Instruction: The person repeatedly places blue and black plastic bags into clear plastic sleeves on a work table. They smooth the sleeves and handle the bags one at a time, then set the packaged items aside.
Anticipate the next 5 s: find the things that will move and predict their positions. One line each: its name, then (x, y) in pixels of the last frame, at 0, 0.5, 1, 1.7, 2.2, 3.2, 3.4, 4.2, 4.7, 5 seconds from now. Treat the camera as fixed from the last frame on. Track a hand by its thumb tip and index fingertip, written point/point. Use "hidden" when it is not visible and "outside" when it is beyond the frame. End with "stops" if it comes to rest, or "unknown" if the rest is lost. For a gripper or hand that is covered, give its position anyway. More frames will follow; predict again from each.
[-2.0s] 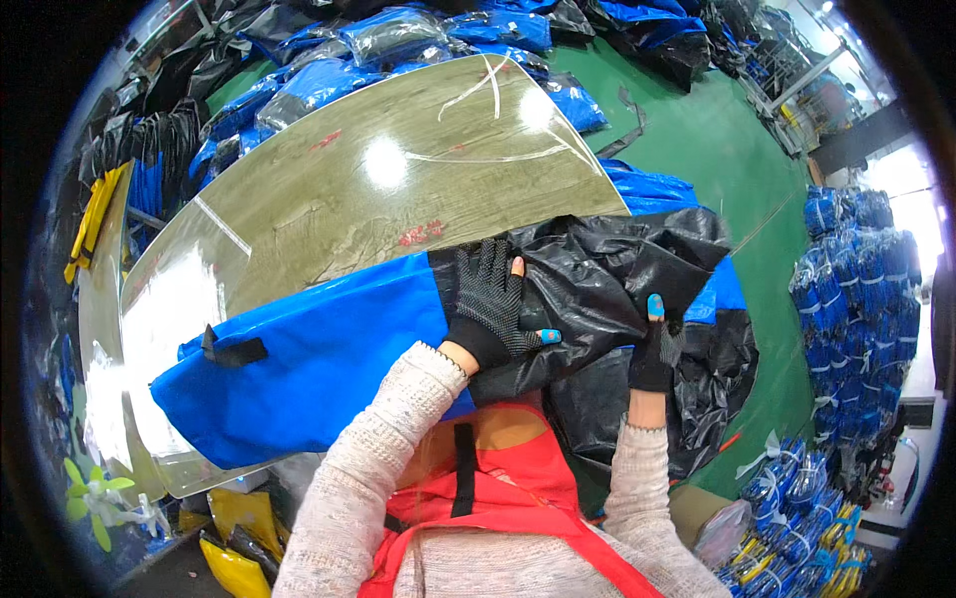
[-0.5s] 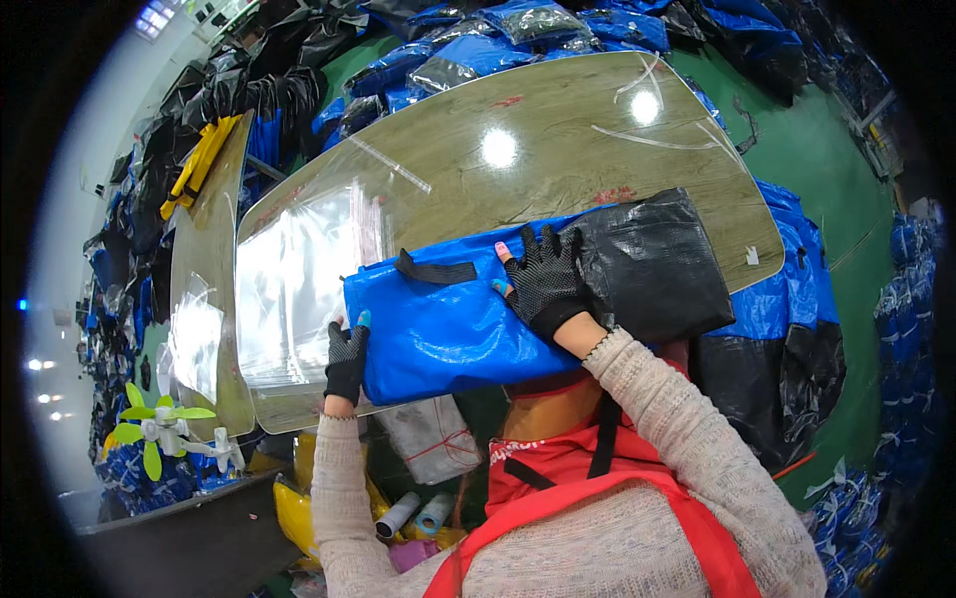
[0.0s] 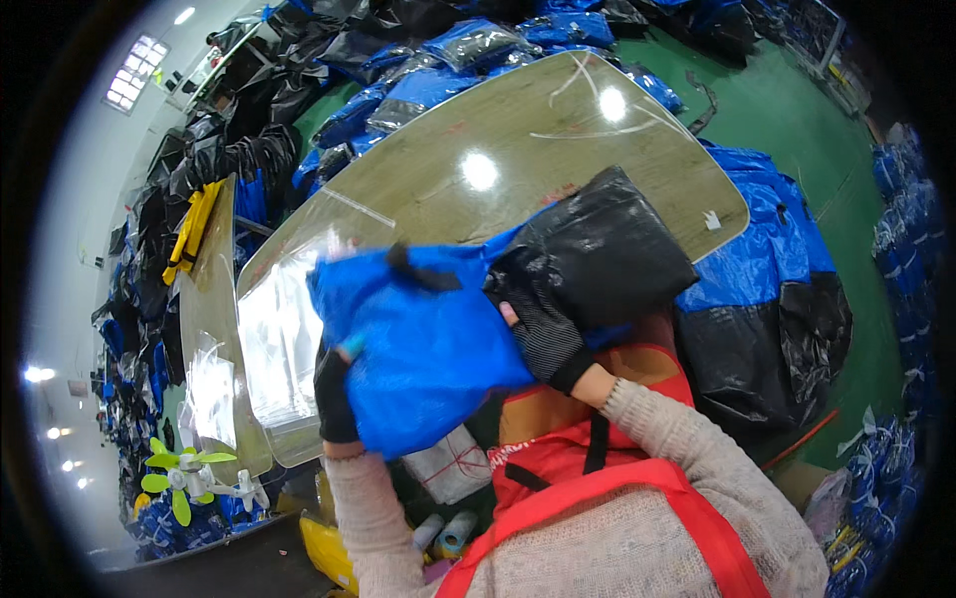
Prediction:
blue and black plastic bag: (500, 306) (594, 267) (583, 267) (591, 234) (626, 243) (532, 386) (535, 381) (529, 389) (538, 397) (565, 395)
clear plastic sleeve: (291, 329) (291, 329) (291, 329) (291, 329) (456, 265) (475, 243) (473, 253) (509, 248) (523, 267) (543, 282)
left hand: (351, 337)/(365, 308) (652, 248)/(655, 209) (597, 218)/(581, 176) (549, 270)/(538, 261) (526, 365)/(528, 319) (487, 322)/(482, 297) (486, 334)/(479, 318) (453, 329)/(437, 310) (467, 362)/(468, 353) (509, 411)/(503, 390)
right hand: (510, 319)/(505, 289) (529, 353)/(516, 330) (626, 306)/(628, 257) (646, 251)/(639, 235) (690, 259)/(674, 245) (611, 326)/(609, 314) (587, 269)/(585, 277) (595, 322)/(613, 323) (599, 387)/(594, 352) (628, 378)/(637, 381)

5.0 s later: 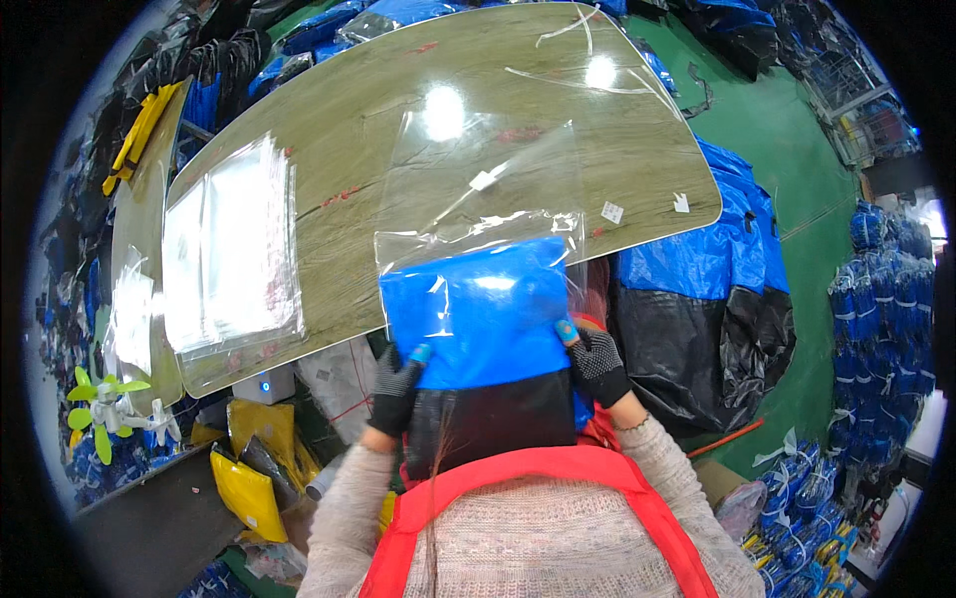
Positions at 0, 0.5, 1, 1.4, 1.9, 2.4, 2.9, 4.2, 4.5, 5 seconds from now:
blue and black plastic bag: (484, 351) (492, 352) (513, 346) (516, 354) (491, 360) (514, 361) (513, 356) (527, 143) (528, 139) (549, 173)
clear plastic sleeve: (481, 224) (491, 242) (505, 234) (501, 265) (488, 263) (508, 278) (500, 271) (511, 189) (521, 178) (541, 208)
left hand: (420, 360)/(418, 335) (444, 395)/(417, 344) (393, 325)/(387, 314) (451, 405)/(451, 367) (457, 436)/(446, 406) (454, 389)/(447, 338) (416, 359)/(420, 325) (437, 208)/(415, 145) (346, 190)/(347, 141) (323, 211)/(347, 179)
right hand: (556, 345)/(565, 349) (568, 347)/(562, 325) (582, 383)/(573, 371) (589, 356)/(587, 324) (549, 423)/(547, 365) (583, 357)/(584, 313) (578, 349)/(574, 315) (702, 197)/(741, 124) (639, 157)/(657, 129) (711, 203)/(698, 155)

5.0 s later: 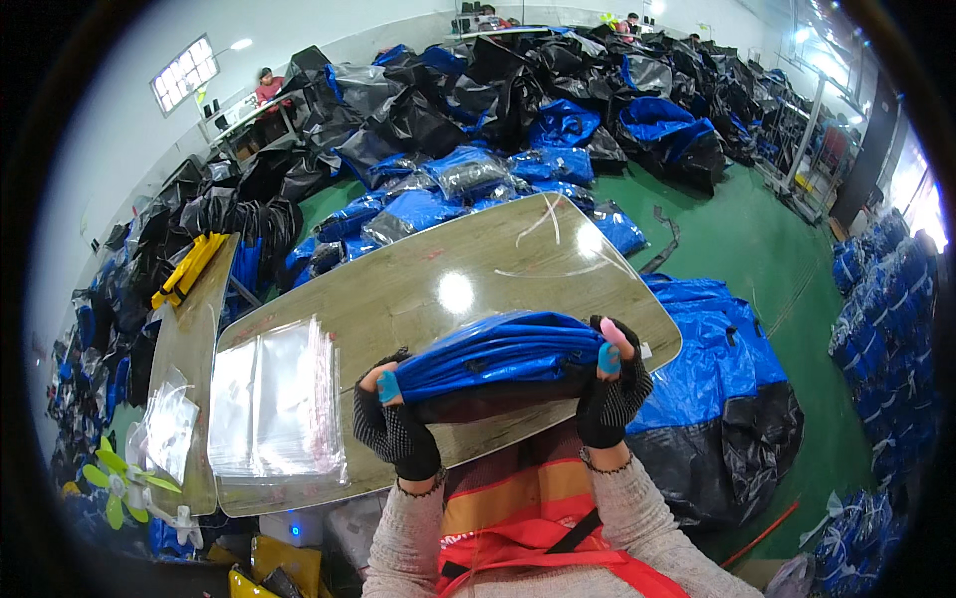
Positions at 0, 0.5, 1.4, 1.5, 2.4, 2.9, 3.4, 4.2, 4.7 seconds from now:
blue and black plastic bag: (497, 363) (474, 299) (517, 455) (508, 451) (505, 449) (513, 450) (523, 460) (526, 301) (501, 247)
clear plastic sleeve: (497, 381) (469, 275) (510, 429) (502, 424) (502, 430) (511, 445) (522, 453) (525, 301) (501, 247)
blue and black plastic bag: (717, 396) (717, 396) (717, 396) (717, 396) (717, 396) (717, 396) (699, 410) (667, 339) (511, 389)
left hand: (384, 385)/(394, 368) (344, 246)/(344, 239) (418, 346)/(426, 345) (419, 341)/(430, 340) (402, 350)/(414, 354) (394, 459)/(405, 456) (449, 448)/(445, 430) (386, 314)/(423, 329) (302, 321)/(313, 312)
right hand: (612, 351)/(603, 322) (590, 219)/(582, 194) (514, 304)/(512, 291) (465, 332)/(453, 324) (555, 298)/(553, 298) (595, 394)/(577, 381) (606, 431)/(623, 412) (593, 404)/(583, 379) outside

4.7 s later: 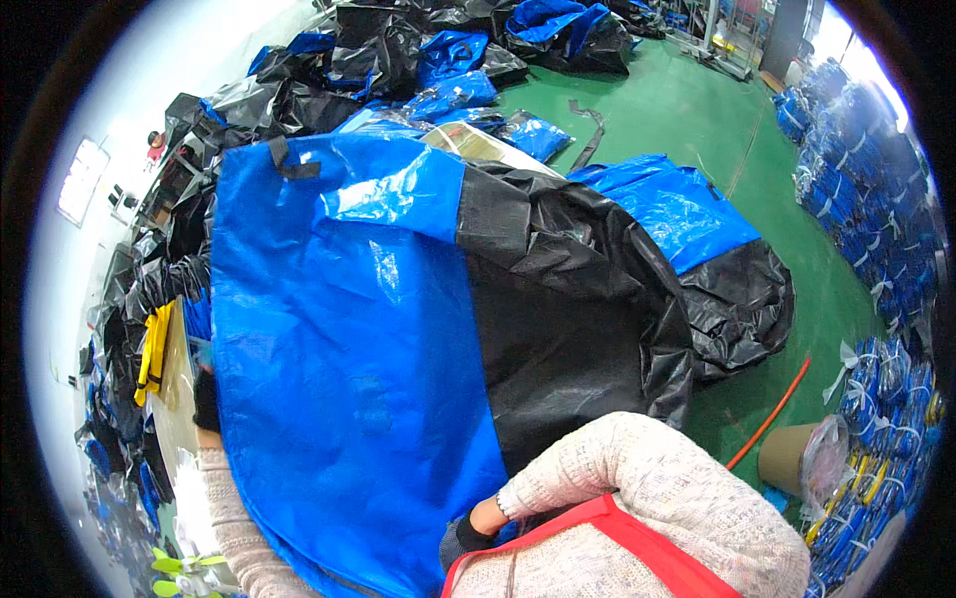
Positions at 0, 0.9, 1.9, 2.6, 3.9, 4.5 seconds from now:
blue and black plastic bag: (410, 198) (369, 144) stops
clear plastic sleeve: (410, 198) (369, 144) stops
blue and black plastic bag: (448, 344) (452, 335) (431, 312) (419, 314) (432, 373) (450, 345)
left hand: (242, 359)/(252, 343) (421, 327)/(394, 297) (482, 283)/(466, 249) (528, 258)/(508, 225) (478, 408)/(462, 396) (491, 363)/(480, 327)
right hand: (465, 581)/(462, 578) (514, 212)/(504, 194) (551, 130)/(557, 119) (529, 151)/(524, 99) (576, 375)/(555, 360) (522, 299)/(501, 252)

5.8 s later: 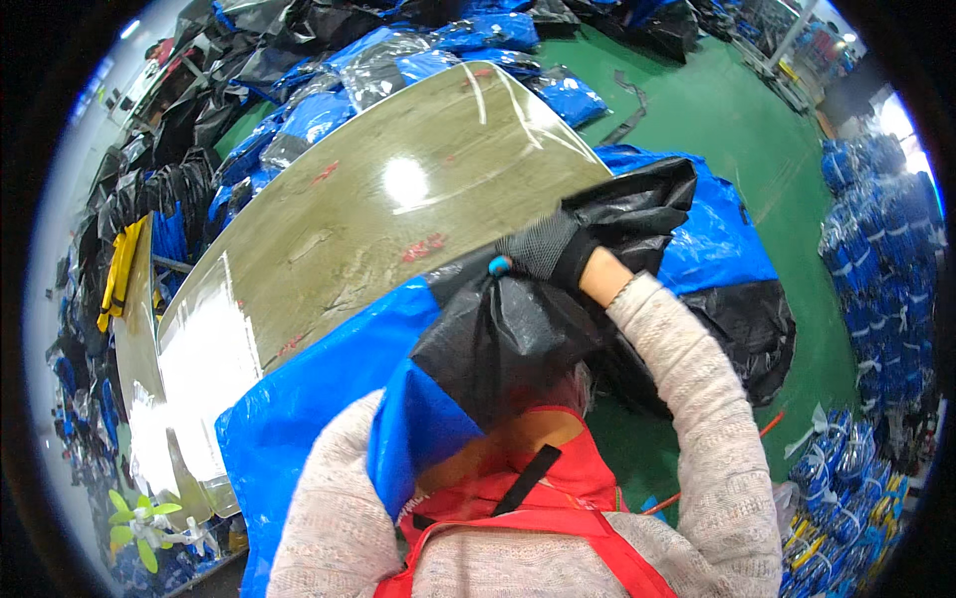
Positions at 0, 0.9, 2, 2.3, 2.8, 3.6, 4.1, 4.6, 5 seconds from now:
blue and black plastic bag: (448, 344) (409, 365) (447, 331) (429, 343) (382, 391) (392, 383) (408, 376) (403, 341) (394, 351)
left hand: (567, 362)/(585, 325) (254, 476)/(255, 472) (547, 344)/(519, 267) (555, 343)/(539, 276) (413, 382)/(398, 334) (299, 443)/(247, 398) (307, 396)/(305, 383) stops
right hand: (499, 263)/(510, 248) (540, 227)/(551, 217) (662, 248)/(669, 230) (563, 331)/(562, 296) (436, 436)/(409, 370) (398, 369)/(398, 322) (402, 351)/(402, 308) (416, 310)/(426, 279) (398, 341)/(376, 309)

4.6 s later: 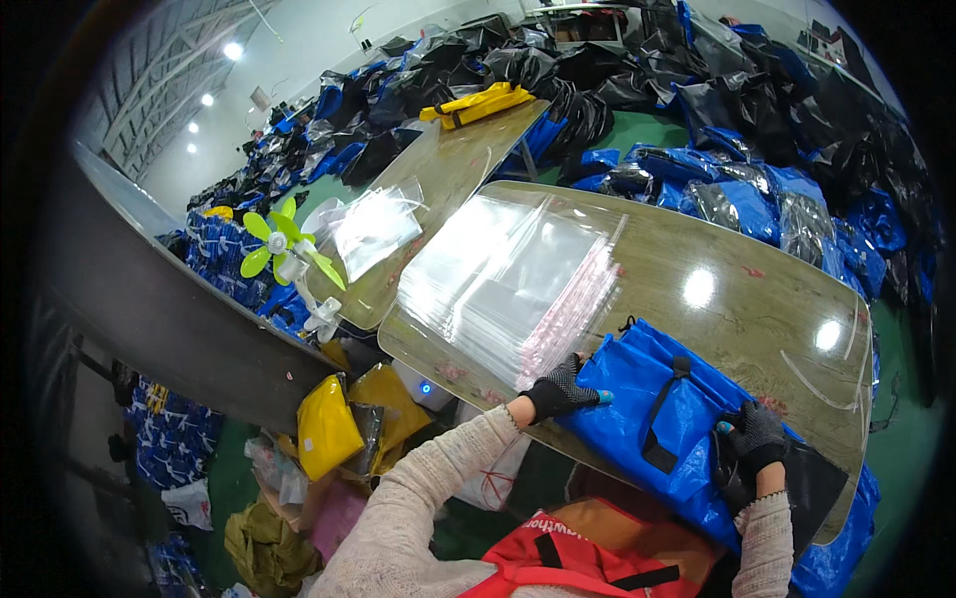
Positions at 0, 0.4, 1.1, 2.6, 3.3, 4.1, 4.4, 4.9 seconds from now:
blue and black plastic bag: (699, 437) (700, 440) (759, 469) (733, 483) (739, 489) (678, 525) (698, 527) (719, 520)
clear plastic sleeve: (508, 284) (508, 284) (508, 284) (508, 284) (580, 319) (618, 370) (611, 373) (639, 397)
left hand: (605, 397)/(595, 366) (601, 392)/(594, 372) (792, 500)/(797, 472) (677, 481)/(669, 468) (592, 367)/(600, 352) (688, 488)/(711, 455) (655, 415)/(657, 382) (638, 429)/(635, 417)
right hand: (723, 427)/(743, 414) (715, 440)/(730, 408) (676, 496)/(697, 470) (758, 529)/(755, 513) (768, 545)/(770, 521) (709, 570)/(716, 540) (737, 569)/(748, 541) (772, 552)/(771, 527)

